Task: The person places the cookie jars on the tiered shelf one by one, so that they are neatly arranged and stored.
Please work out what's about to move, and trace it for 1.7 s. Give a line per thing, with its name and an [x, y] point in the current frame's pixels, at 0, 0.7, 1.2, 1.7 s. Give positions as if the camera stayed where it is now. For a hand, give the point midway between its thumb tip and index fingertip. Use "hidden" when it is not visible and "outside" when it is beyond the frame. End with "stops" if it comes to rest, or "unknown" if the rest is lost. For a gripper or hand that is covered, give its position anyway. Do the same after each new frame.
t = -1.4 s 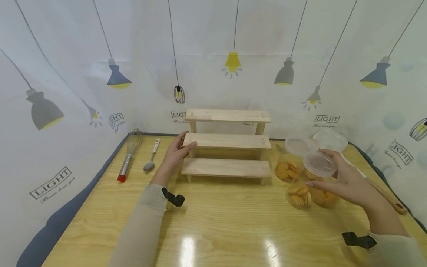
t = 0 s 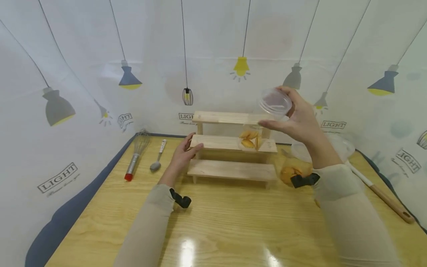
tall clear jar with small round cookies: [263, 122] [224, 98] [222, 97] [219, 94]
right hand: [265, 109] [225, 85] [220, 83] [217, 86]

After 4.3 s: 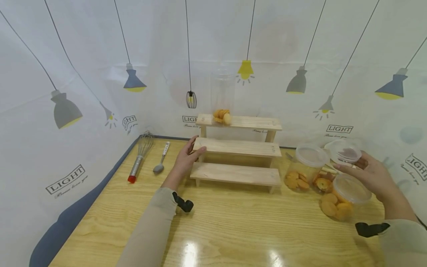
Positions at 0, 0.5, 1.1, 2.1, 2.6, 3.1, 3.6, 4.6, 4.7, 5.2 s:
tall clear jar with star-shaped and brown cookies: [334, 168] [344, 152] [331, 111] [257, 101] [250, 100] stops
right hand: [334, 156] [341, 140] [331, 102] [257, 92] [250, 93] [250, 99] [249, 104] [262, 95] [265, 97] [298, 130]

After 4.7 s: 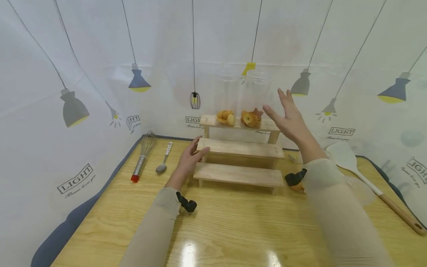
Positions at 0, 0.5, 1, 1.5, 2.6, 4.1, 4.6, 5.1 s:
medium clear lidded jar of cookies: [300, 182] [300, 182] [300, 182] [307, 170] [310, 156] [234, 132] [225, 131] [226, 131]
right hand: [270, 99] [302, 131] [306, 153] [308, 155] [314, 142] [237, 120] [229, 120] [229, 119]

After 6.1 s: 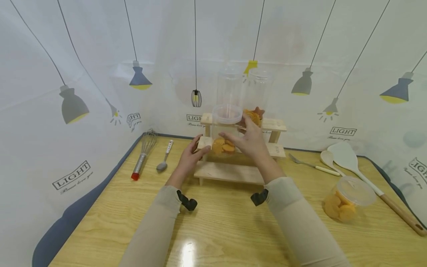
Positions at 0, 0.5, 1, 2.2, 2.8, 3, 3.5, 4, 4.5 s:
short clear lidded jar of round cookies: [348, 200] [348, 200] [348, 200] [348, 198] [345, 195] [345, 194] [331, 176] [322, 155] [301, 144]
right hand: [227, 123] [227, 122] [231, 120] [345, 186] [335, 189] [337, 187] [322, 172] [313, 152] [295, 139]

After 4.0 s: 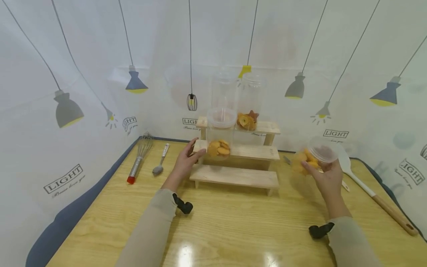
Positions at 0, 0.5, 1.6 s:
short clear lidded jar of round cookies: [314, 157] [293, 146] [258, 144]
right hand: [306, 154] [288, 141] [256, 142]

